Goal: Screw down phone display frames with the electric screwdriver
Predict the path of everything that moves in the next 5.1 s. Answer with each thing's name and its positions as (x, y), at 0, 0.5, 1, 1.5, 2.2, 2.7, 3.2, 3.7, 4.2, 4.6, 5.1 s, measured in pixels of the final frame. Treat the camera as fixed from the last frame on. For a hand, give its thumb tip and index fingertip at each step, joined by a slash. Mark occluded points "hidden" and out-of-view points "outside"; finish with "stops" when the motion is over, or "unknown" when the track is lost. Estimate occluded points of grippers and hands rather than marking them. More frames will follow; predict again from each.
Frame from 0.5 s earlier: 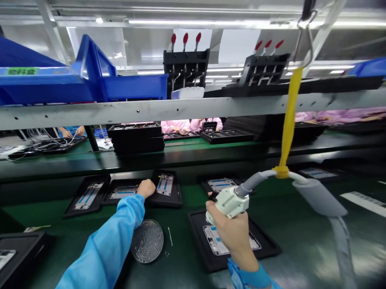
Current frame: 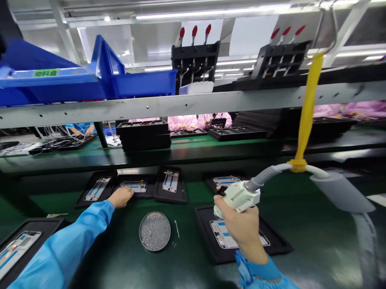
white electric screwdriver: (238, 197) (239, 198) (207, 210) (207, 205) (173, 203) (162, 200) (162, 201) (155, 245) (140, 267) (138, 268) (138, 271)
phone display frame: (171, 181) (171, 181) (171, 181) (162, 183) (133, 184) stops
black foam tray: (171, 185) (171, 185) (171, 185) (163, 186) (131, 187) stops
phone display frame: (133, 186) (98, 201) outside outside stops
black foam tray: (133, 188) (99, 202) outside outside stops
left hand: (134, 200)/(134, 194) (97, 224)/(101, 222) outside (154, 207)/(153, 200) outside outside outside outside outside outside outside
right hand: (216, 193)/(221, 196) (212, 196)/(219, 198) (182, 208)/(191, 203) (185, 204)/(193, 199) (156, 208)/(161, 202) (147, 205)/(152, 201) (147, 207)/(153, 203) (148, 248)/(147, 237) (133, 275)/(129, 262) (132, 276)/(130, 263) (131, 280)/(128, 271)

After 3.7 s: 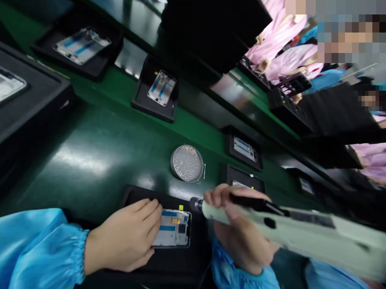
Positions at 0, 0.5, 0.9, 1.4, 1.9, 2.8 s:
white electric screwdriver: (296, 231) (258, 244) (248, 240) (244, 241) (242, 239) outside
phone display frame: (164, 228) (164, 228) (164, 228) (164, 228) (164, 228) (183, 274)
left hand: (159, 248)/(161, 216) (158, 248)/(161, 215) (159, 247)/(161, 217) (160, 246)/(161, 218) (161, 251)/(158, 219) (165, 287)/(177, 273)
right hand: (229, 200)/(238, 191) (198, 216)/(201, 206) (194, 214)/(199, 205) (189, 215)/(193, 210) (189, 214)/(194, 207) (326, 218)/(357, 219)

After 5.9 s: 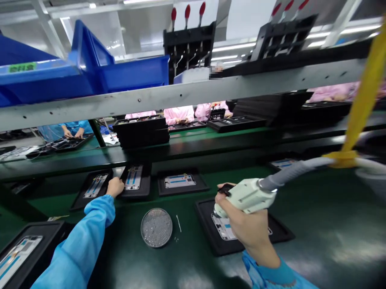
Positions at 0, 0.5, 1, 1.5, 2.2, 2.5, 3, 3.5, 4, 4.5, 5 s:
white electric screwdriver: (246, 197) (234, 189) (259, 182) (185, 202) (159, 197) (159, 198) (160, 203) (147, 266) (149, 267) (146, 268) (160, 255)
phone display frame: (180, 181) (178, 181) (167, 223) outside outside outside outside outside outside outside outside
black foam tray: (182, 182) (180, 183) (170, 226) outside outside stops
left hand: (128, 178)/(123, 175) (171, 195)/(170, 189) (141, 260)/(152, 255) outside outside outside outside outside outside outside outside
right hand: (218, 191)/(224, 186) (212, 189)/(216, 186) (234, 180)/(239, 177) (165, 208)/(169, 200) (145, 203)/(149, 198) (144, 204)/(149, 199) (148, 210)/(150, 203) (142, 276)/(137, 260) (144, 274)/(138, 261) (141, 276)/(136, 269) (147, 263)/(146, 250)

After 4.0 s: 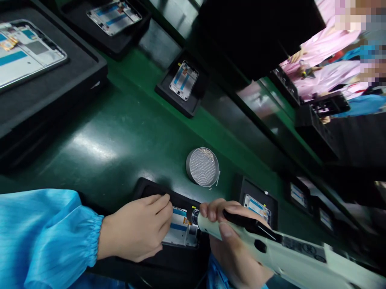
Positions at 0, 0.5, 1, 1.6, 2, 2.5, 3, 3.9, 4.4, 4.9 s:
white electric screwdriver: (289, 258) (281, 255) (309, 255) outside hidden hidden hidden hidden hidden outside
phone display frame: (174, 226) (174, 226) (173, 225) (187, 269) (185, 263) (181, 259) (180, 257) (183, 257) (189, 266) (189, 265)
left hand: (166, 243)/(171, 213) (167, 241)/(171, 214) (162, 243)/(169, 212) (172, 283)/(186, 271) (170, 277)/(185, 267) (165, 269)/(189, 265) (160, 267)/(189, 264) (169, 270)/(199, 266) (176, 284)/(186, 271) (177, 282)/(186, 268)
right hand: (221, 220)/(230, 211) (215, 218)/(221, 214) (233, 216)/(241, 205) outside outside outside outside outside outside outside

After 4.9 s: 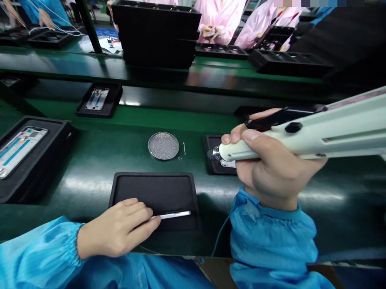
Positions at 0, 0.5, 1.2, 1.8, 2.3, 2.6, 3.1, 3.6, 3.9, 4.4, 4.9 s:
white electric screwdriver: (308, 132) (304, 132) (279, 138) (234, 130) (178, 123) stops
phone display frame: (161, 217) (160, 215) (158, 208) (116, 239) hidden (66, 200) (70, 199) (74, 199) stops
left hand: (146, 226)/(159, 219) (146, 223)/(160, 218) (147, 217)/(160, 213) (142, 204)/(145, 209) (111, 192)/(121, 204) (107, 188)/(120, 201) (103, 190)/(122, 200) (109, 189)/(124, 200) (108, 188)/(121, 202) stops
right hand: (244, 131)/(259, 121) (241, 132)/(262, 120) (235, 133)/(252, 125) (214, 132)/(222, 131) (167, 214)/(154, 179) (148, 191)/(145, 194) (149, 194)/(138, 201) (150, 192)/(137, 197) stops

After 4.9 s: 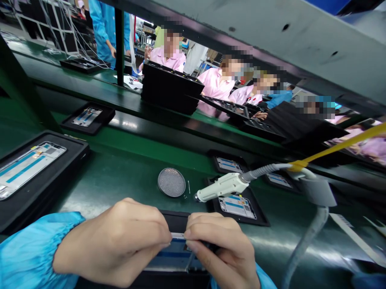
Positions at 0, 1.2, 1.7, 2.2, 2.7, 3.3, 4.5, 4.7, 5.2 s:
white electric screwdriver: (223, 187) (223, 187) (310, 187) (327, 182) (338, 180) (304, 172) (229, 164) (209, 155) (197, 151)
phone display frame: (173, 253) (144, 143) (163, 182) (151, 231) (145, 147) (137, 132) stops
black foam tray: (174, 223) (174, 223) (174, 223) (163, 243) (152, 157) (140, 136) stops
phone display frame: (230, 165) (230, 165) (230, 165) (230, 165) (230, 165) (225, 158) (166, 263) (170, 260) (170, 260)
black foam tray: (230, 166) (230, 166) (230, 166) (230, 166) (230, 166) (228, 159) (166, 244) stops
left hand: (162, 235)/(176, 252) (148, 133)/(145, 134) (167, 171)/(167, 169) (145, 222)/(163, 211) (149, 146)/(149, 141) (202, 166)/(202, 160) (155, 258)/(158, 248) (159, 251)/(162, 239) unknown

